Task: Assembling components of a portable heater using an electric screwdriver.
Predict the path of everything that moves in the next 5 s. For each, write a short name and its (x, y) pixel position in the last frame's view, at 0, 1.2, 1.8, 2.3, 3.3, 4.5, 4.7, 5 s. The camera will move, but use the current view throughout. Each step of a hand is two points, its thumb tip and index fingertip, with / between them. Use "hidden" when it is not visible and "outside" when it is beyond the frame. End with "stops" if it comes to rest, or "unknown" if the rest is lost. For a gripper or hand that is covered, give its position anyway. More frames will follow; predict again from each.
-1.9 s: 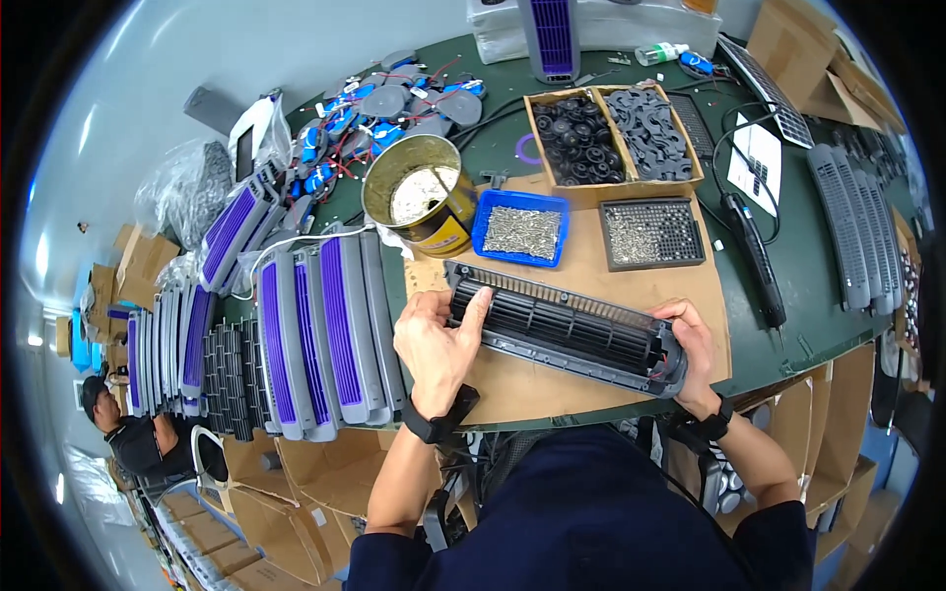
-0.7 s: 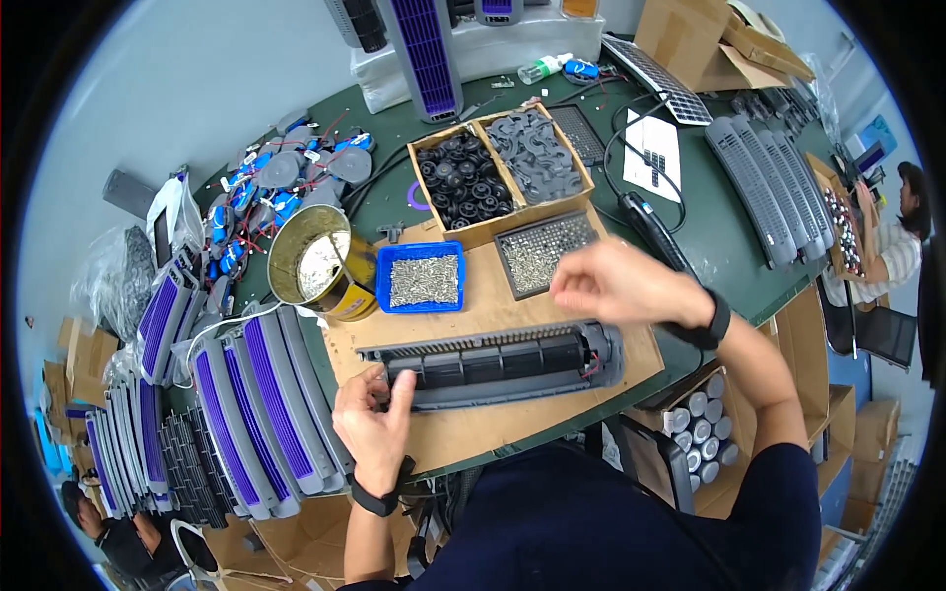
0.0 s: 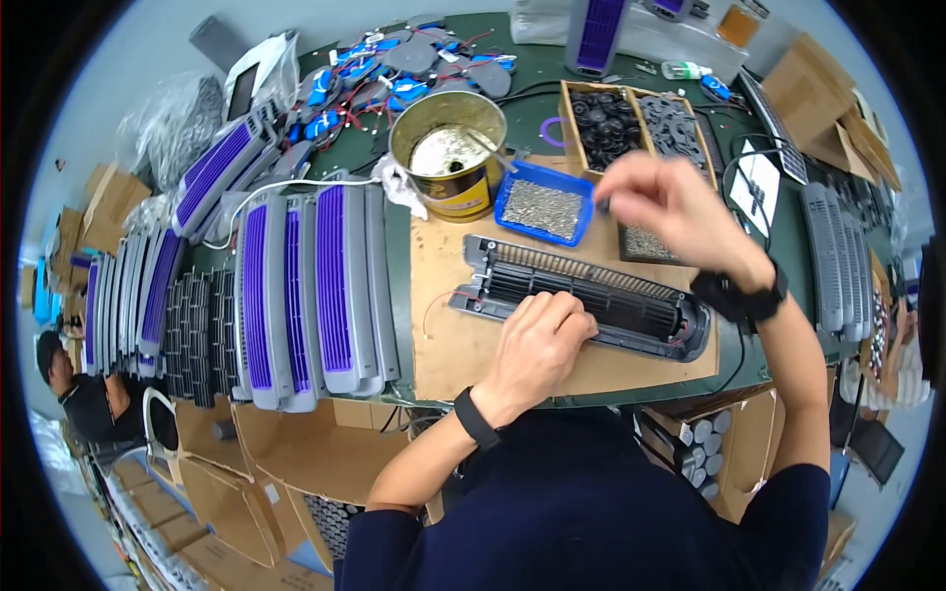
gray heater housing with black fan rotor: (585, 300) (582, 321) (581, 322) (589, 322) (602, 324) (571, 326) (572, 326) (591, 327)
small gray plastic bracket: hidden hidden hidden hidden hidden (497, 295) (495, 300) (520, 304)
left hand: (587, 331)/(583, 324) (485, 315)/(488, 293) (498, 315)/(494, 298) (500, 302)/(496, 297) (491, 278)/(487, 269) (494, 303)/(490, 291) (487, 285)/(474, 259) (518, 297)/(502, 260)
right hand: (614, 206)/(603, 197) (603, 342)/(602, 300) (601, 343)/(600, 303) (614, 325)/(613, 292) (626, 188)/(606, 173) (595, 360)/(557, 272) (595, 358)/(558, 271) (613, 349)/(572, 272)

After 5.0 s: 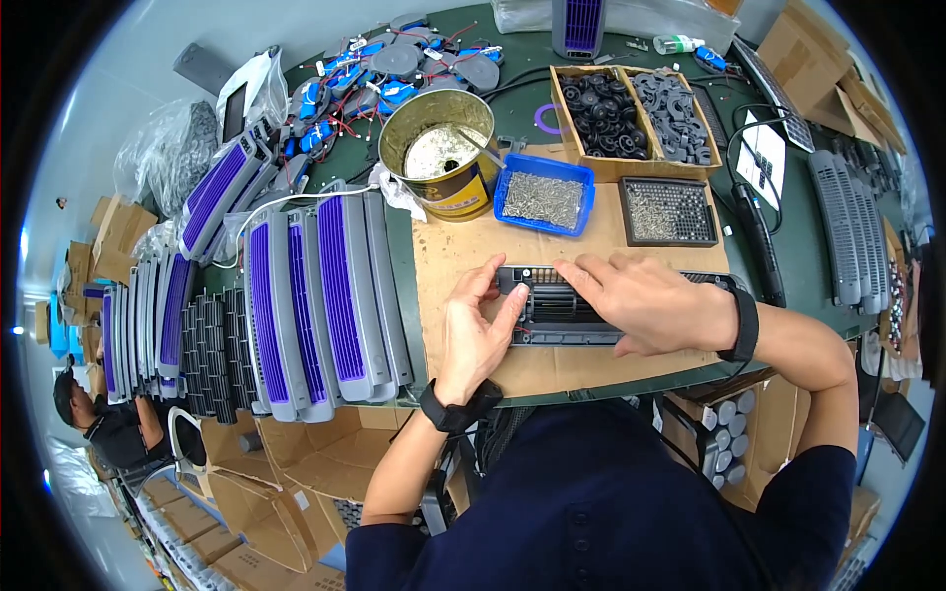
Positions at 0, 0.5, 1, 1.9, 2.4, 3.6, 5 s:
gray heater housing with black fan rotor: (599, 316) (618, 308) (618, 308) (618, 308) (618, 308) (631, 301) (601, 309)
black electric screwdriver: (758, 244) (758, 244) (758, 244) (758, 244) (758, 244) (758, 244) (631, 183)
left hand: (522, 293)/(502, 256) (527, 204)/(516, 191) (524, 202)/(523, 209) (507, 306)/(513, 293) (525, 314)/(529, 307) (537, 301)/(510, 253) (541, 299)/(512, 255)
right hand: (622, 338)/(572, 263) (564, 208)/(568, 204) (566, 204)/(569, 204) (546, 282)/(542, 277) (544, 289)/(554, 277) (757, 224)/(766, 195) (684, 187)/(542, 160)

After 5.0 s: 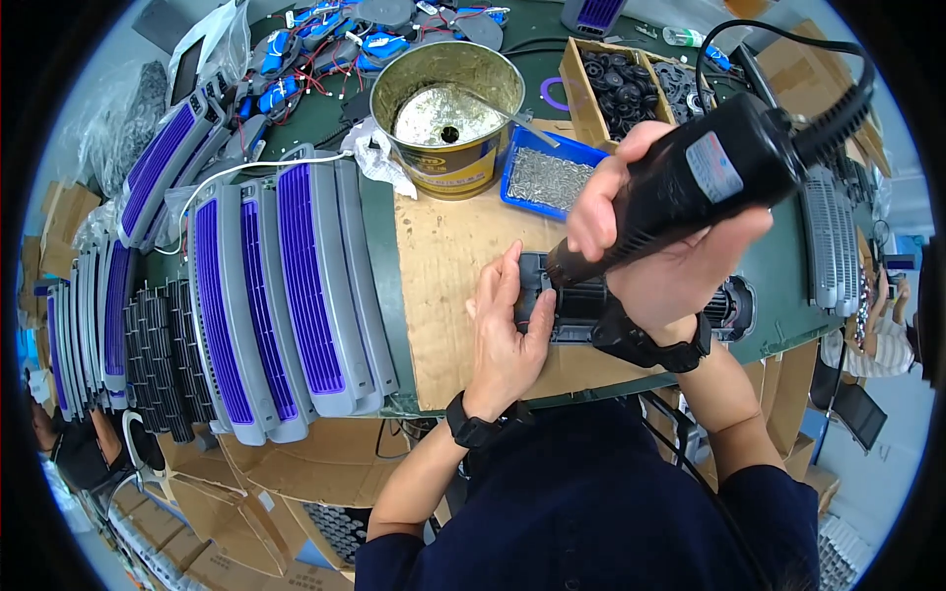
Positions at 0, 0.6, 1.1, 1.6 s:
gray heater housing with black fan rotor: (606, 304) (608, 302) (611, 300) (577, 309)
black electric screwdriver: (680, 185) (671, 197) (714, 237) (690, 252)
left hand: (549, 294)/(517, 242) (555, 298)/(521, 244) (584, 352)/(534, 237) (583, 350)/(557, 282)
right hand: (791, 228)/(611, 146) (773, 248)/(587, 179) (831, 290)/(671, 178) (799, 318)/(606, 220)

